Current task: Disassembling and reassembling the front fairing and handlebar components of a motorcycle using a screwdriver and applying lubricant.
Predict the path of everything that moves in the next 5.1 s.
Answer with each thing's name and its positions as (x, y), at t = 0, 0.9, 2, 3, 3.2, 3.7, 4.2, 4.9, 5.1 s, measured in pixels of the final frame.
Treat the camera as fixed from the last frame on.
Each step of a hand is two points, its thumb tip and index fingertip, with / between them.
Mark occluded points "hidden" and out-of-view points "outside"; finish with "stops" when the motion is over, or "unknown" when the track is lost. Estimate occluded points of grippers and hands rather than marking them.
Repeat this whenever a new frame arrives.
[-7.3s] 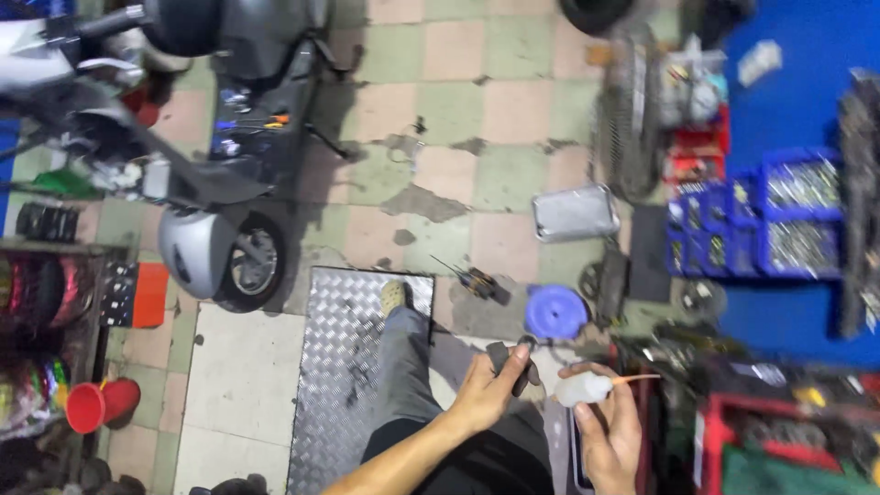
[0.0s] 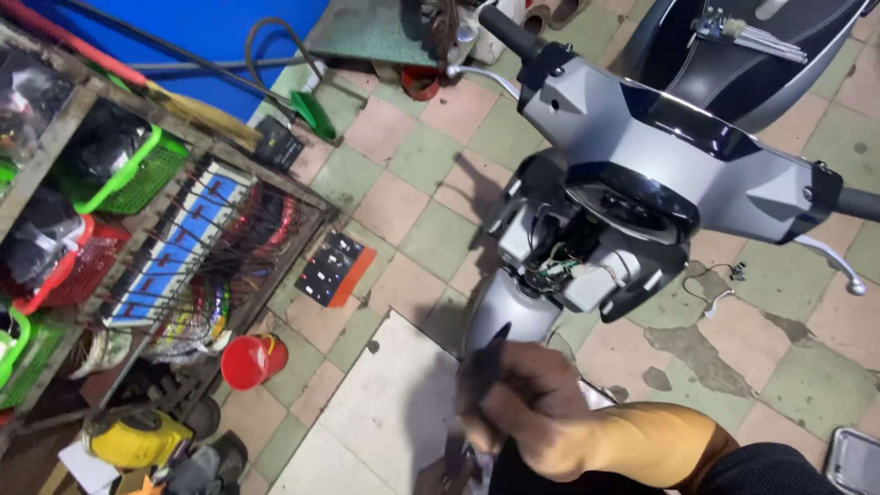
long black rubber strip: (480, 378) (474, 87) (583, 40) (599, 36) (590, 36) (578, 46) (584, 44) (557, 100) (552, 110)
left hand: (472, 459)/(474, 480) (477, 58)/(480, 51) (559, 43)/(612, 11) (565, 26)/outside (559, 9)/outside (546, 74)/(613, 12) (550, 70)/(619, 15) (535, 88)/(614, 25) (598, 31)/(612, 33)
right hand: (481, 386)/(470, 403) (466, 111)/(457, 132) (565, 57)/(545, 66) (596, 55)/(582, 62) (589, 47)/(567, 47) (565, 49)/(552, 54) (574, 45)/(547, 50) (518, 166)/(503, 171) (523, 168)/(527, 163)

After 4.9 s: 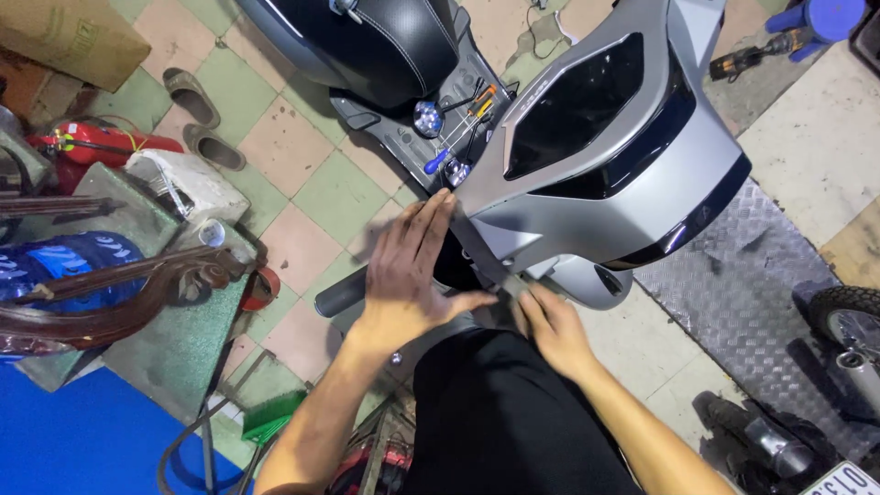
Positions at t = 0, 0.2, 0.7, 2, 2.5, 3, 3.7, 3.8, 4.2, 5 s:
long black rubber strip: (477, 250) (474, 249) (470, 251) (449, 205) (480, 213) (513, 221) (451, 195) (446, 194) (425, 199) (472, 356)
left hand: (497, 301)/(456, 197) (455, 219)/(459, 198) (445, 198)/(431, 189) (449, 196)/(449, 185) (452, 191)/(455, 169) (455, 197)/(460, 173) (426, 189)/(424, 186) (420, 215)/(427, 189) (435, 245)/(417, 190) (442, 253)/(426, 206)
right hand: (523, 295)/(521, 311) (495, 269)/(483, 259) (447, 221)/(432, 215) (358, 119)/(376, 119) outside unknown

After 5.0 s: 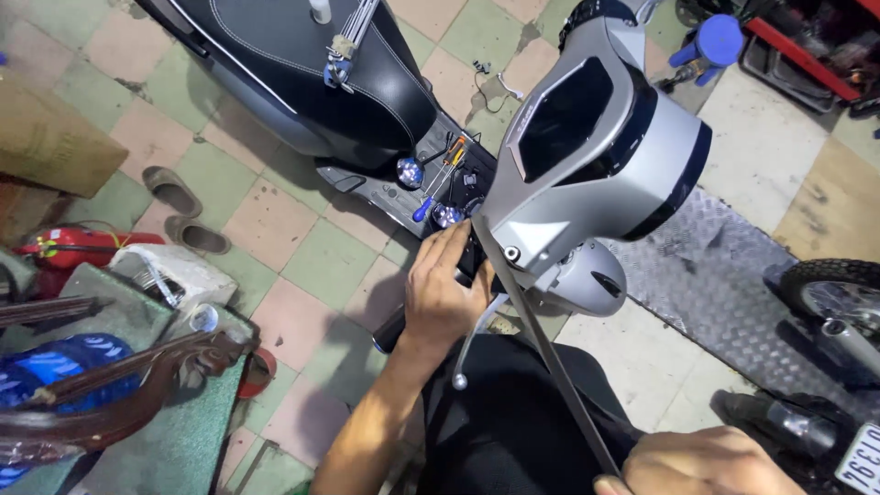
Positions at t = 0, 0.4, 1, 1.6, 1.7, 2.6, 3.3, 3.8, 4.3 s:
long black rubber strip: (539, 337) (550, 300) (471, 284) (467, 297) (469, 296) (416, 178) (475, 219) (534, 240) (516, 226)
left hand: (486, 258)/(465, 221) (500, 255)/(473, 224) (432, 212)/(432, 217) (476, 239)/(480, 248) (477, 234)/(483, 241) (395, 119)/(407, 122) (471, 221)/(464, 190) (481, 219)/(460, 197) (490, 250)/(469, 227)
right hand: (599, 481)/outside (628, 384)/(655, 412) (528, 283)/(524, 293) (522, 282)/(527, 282) (532, 291)/(539, 289) (403, 197)/(436, 204) (506, 293)/(528, 260) (556, 259)/(542, 273) (516, 217)/(519, 234)

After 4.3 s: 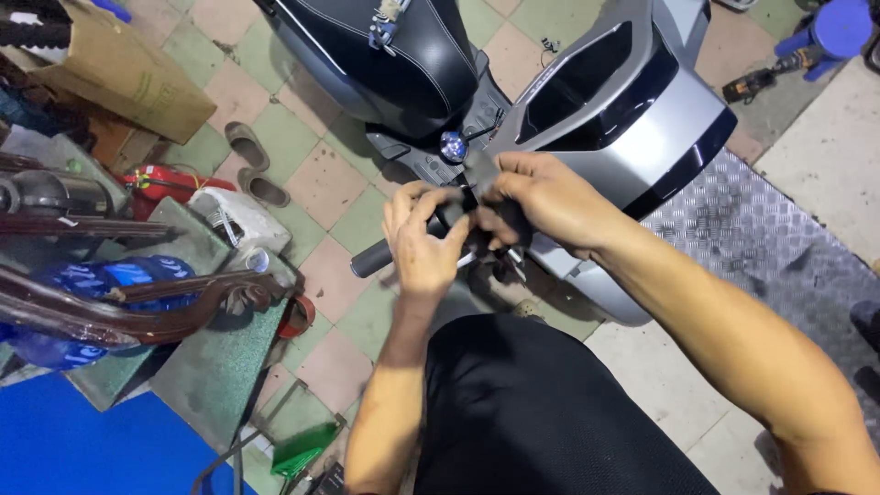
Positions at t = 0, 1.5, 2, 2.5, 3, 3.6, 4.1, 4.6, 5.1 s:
long black rubber strip: (492, 195) (495, 194) (503, 195) (461, 157) (471, 206) (473, 190) (494, 251) (578, 275) (470, 244)
left hand: (473, 220)/(453, 193) (522, 294)/(509, 280) (489, 222)/(486, 213) (464, 193)/(466, 193) (487, 176)/(482, 143) (464, 146)/(462, 127) (459, 160)/(462, 163) (455, 166)/(453, 166) (459, 172)/(459, 169)
right hand: (482, 183)/(483, 200) (503, 220)/(503, 238) (513, 225)/(509, 251) (463, 134)/(444, 156) (486, 237)/(474, 252) (491, 224)/(487, 252) (520, 337)/(558, 378) (777, 422)/(755, 428) (516, 269)/(515, 277)

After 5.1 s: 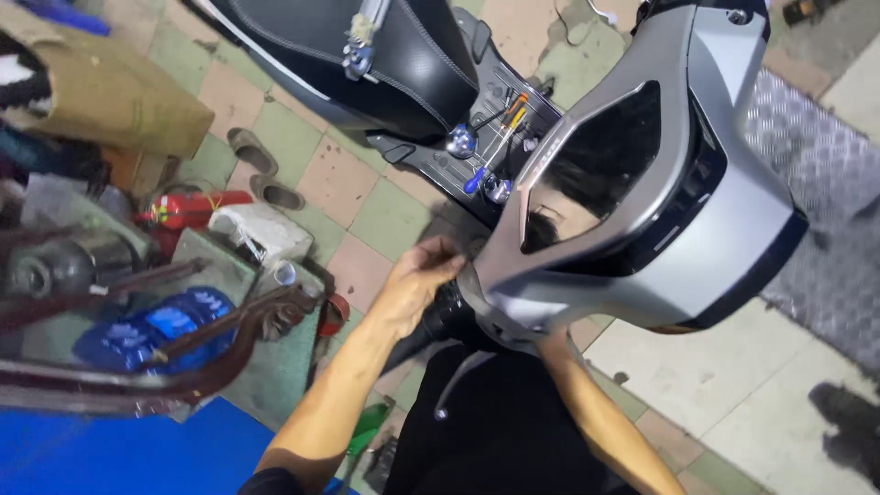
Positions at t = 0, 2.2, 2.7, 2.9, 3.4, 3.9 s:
long black rubber strip: (488, 311) (540, 491) (547, 344) (525, 336) (533, 342) (594, 387)
left hand: (466, 259)/(466, 252) outside/(507, 366) (693, 487)/(660, 461) outside/(659, 491) (539, 343)/(474, 289) (558, 357)/(496, 308)

